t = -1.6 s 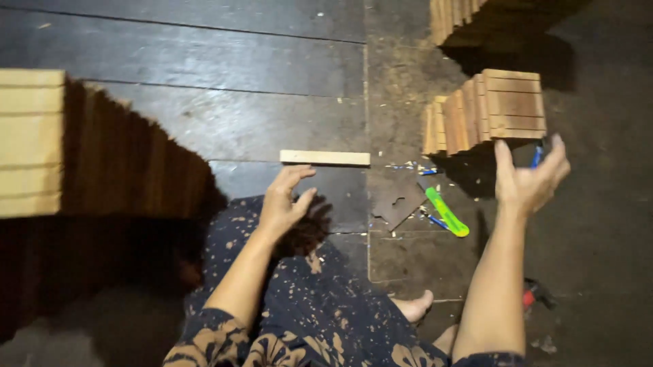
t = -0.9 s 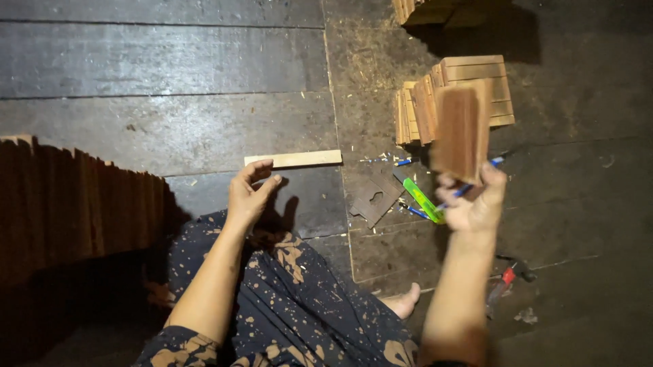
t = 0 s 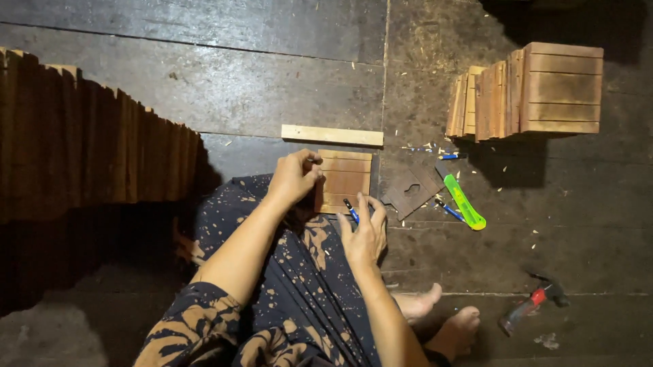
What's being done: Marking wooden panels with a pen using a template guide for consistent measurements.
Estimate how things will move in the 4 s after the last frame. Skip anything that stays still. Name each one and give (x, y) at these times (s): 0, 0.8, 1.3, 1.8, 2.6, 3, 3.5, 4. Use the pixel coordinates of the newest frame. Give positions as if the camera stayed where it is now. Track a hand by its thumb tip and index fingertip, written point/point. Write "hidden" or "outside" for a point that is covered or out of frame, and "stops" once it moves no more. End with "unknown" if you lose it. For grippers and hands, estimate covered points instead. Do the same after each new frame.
dark brown template with cutout: (412, 190) (420, 187) (372, 186) (335, 183) (334, 174) stops
blue pen: (353, 212) (410, 194) (386, 206) (345, 203) (367, 203) stops
left hand: (317, 175)/(319, 161) (309, 149)/(303, 137) (313, 150)/(306, 138) (317, 206)/(319, 160) (319, 179)/(317, 153) (321, 183)/(321, 155) (318, 212)/(319, 141) (319, 203)/(321, 147)
right hand: (337, 218)/(358, 193) (386, 200)/(423, 185) (366, 210)/(402, 184) (331, 207)/(354, 183) (346, 204)/(363, 185) stops

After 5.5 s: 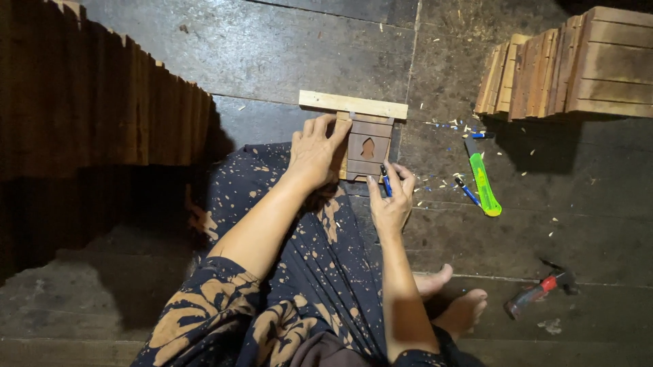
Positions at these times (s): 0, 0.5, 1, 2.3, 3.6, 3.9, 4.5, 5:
blue pen: (387, 182) (387, 182) (385, 182) (390, 181) (423, 169) (416, 152) (401, 215) (411, 150)
left hand: (332, 180)/(346, 124) (332, 182)/(345, 123) (332, 179)/(342, 122) (336, 151)/(345, 131) (357, 178)/(363, 136) stops
right hand: (367, 178)/(385, 161) (368, 178)/(385, 161) (365, 177)/(383, 160) (366, 180)/(385, 160) (424, 157)/(419, 152) (410, 140)/(411, 136) (387, 203)/(386, 205) (401, 140)/(402, 132)

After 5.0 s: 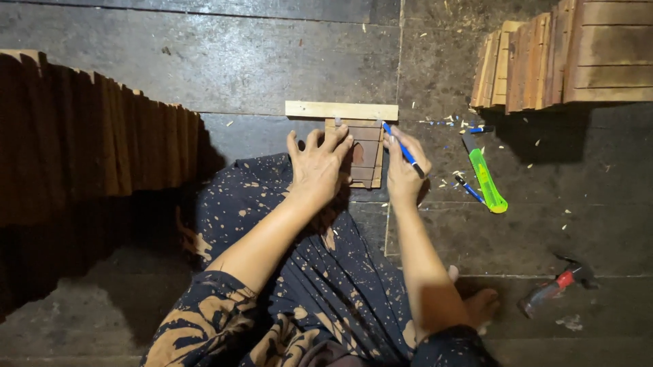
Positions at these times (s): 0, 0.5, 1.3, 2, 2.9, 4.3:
blue pen: (403, 149) (393, 224) hidden hidden hidden (372, 132)
left hand: (347, 180)/(349, 139) (345, 163)/(352, 137) (356, 94)/(369, 57) (357, 96)/(377, 51) (364, 105)/(379, 53) (335, 154)/(348, 137)
right hand: (392, 139)/(393, 131) (379, 213)/(377, 212) (330, 150)/(327, 132) (340, 186)/(341, 172) (348, 149)/(344, 123) (357, 127)/(361, 122)

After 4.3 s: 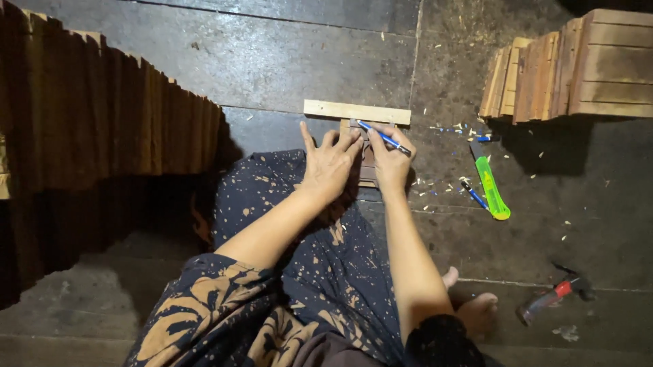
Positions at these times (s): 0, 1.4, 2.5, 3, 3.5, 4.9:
blue pen: (384, 138) (382, 107) (401, 166) (370, 216) (367, 226) (403, 149)
right hand: (370, 132)/(374, 127) (376, 119)/(377, 112) (391, 156)/(390, 149) (361, 202)/(357, 201) (360, 210)/(354, 209) (392, 134)/(392, 131)

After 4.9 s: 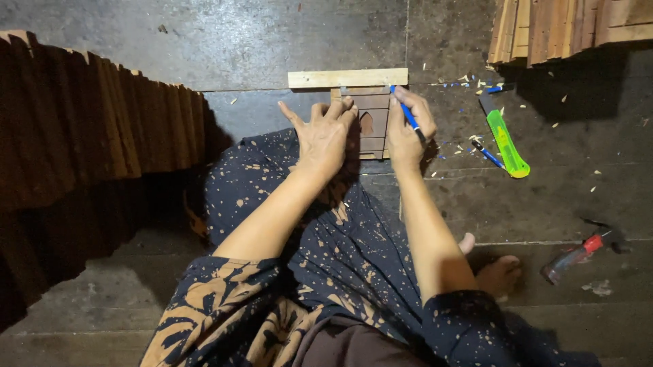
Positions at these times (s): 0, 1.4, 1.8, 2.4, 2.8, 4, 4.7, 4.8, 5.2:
reddish-brown grooved wooden panel: (362, 122) (362, 122) (362, 122) (362, 122) (355, 125) outside outside outside outside
dark brown template with cutout: (366, 122) (373, 125) (377, 121) (379, 121) (423, 136) (434, 147) stops
blue pen: (408, 114) hidden hidden (365, 150) (408, 152) (407, 162) (405, 161) (406, 160) (435, 150)
left hand: (340, 135)/(354, 111) (352, 88)/(360, 68) (358, 75)/(364, 58) (353, 93)/(354, 63) (336, 128)/(317, 101) outside outside outside outside
right hand: (394, 98)/(394, 95) (340, 143)/(334, 125) (351, 149)/(349, 147) (358, 157)/(375, 125) (399, 152)/(418, 143) (398, 159)/(404, 153) (399, 161)/(404, 150) (401, 160)/(406, 149) (422, 144)/(434, 136)

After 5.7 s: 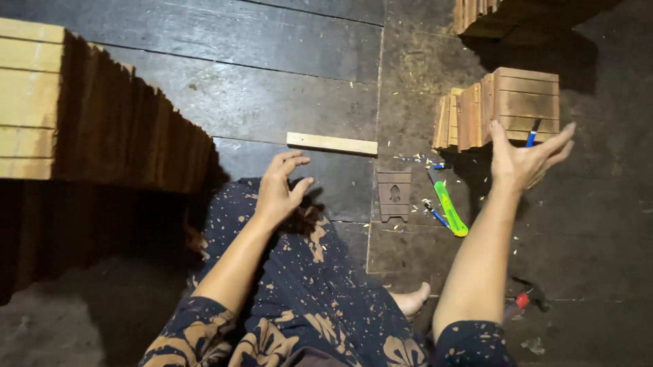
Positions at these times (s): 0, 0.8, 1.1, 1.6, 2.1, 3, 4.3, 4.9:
brown grooved wooden panel with dark stain: (527, 105) (398, 168) (342, 185) (334, 182) (331, 181) (334, 176) stops
dark brown template with cutout: (394, 194) (394, 194) (394, 194) (394, 194) (394, 194) (334, 179) (332, 176) (331, 174)
blue pen: (532, 136) (385, 224) (362, 211) (348, 215) (371, 212) (339, 197) (368, 211) (376, 182)
left hand: (309, 182)/(307, 162) (322, 175)/(320, 164) (330, 182)/(324, 174) (321, 183)/(308, 157) (320, 213)/(325, 167) (309, 170)/(310, 160) (327, 183)/(326, 157) (328, 201)/(331, 164)
right hand: (494, 124)/(574, 126) (431, 189)/(399, 178) (327, 213)/(362, 193) (334, 217)/(350, 198) (348, 209)/(371, 192) (320, 199)/(346, 180) (374, 193)/(370, 188) (373, 177)/(376, 173)

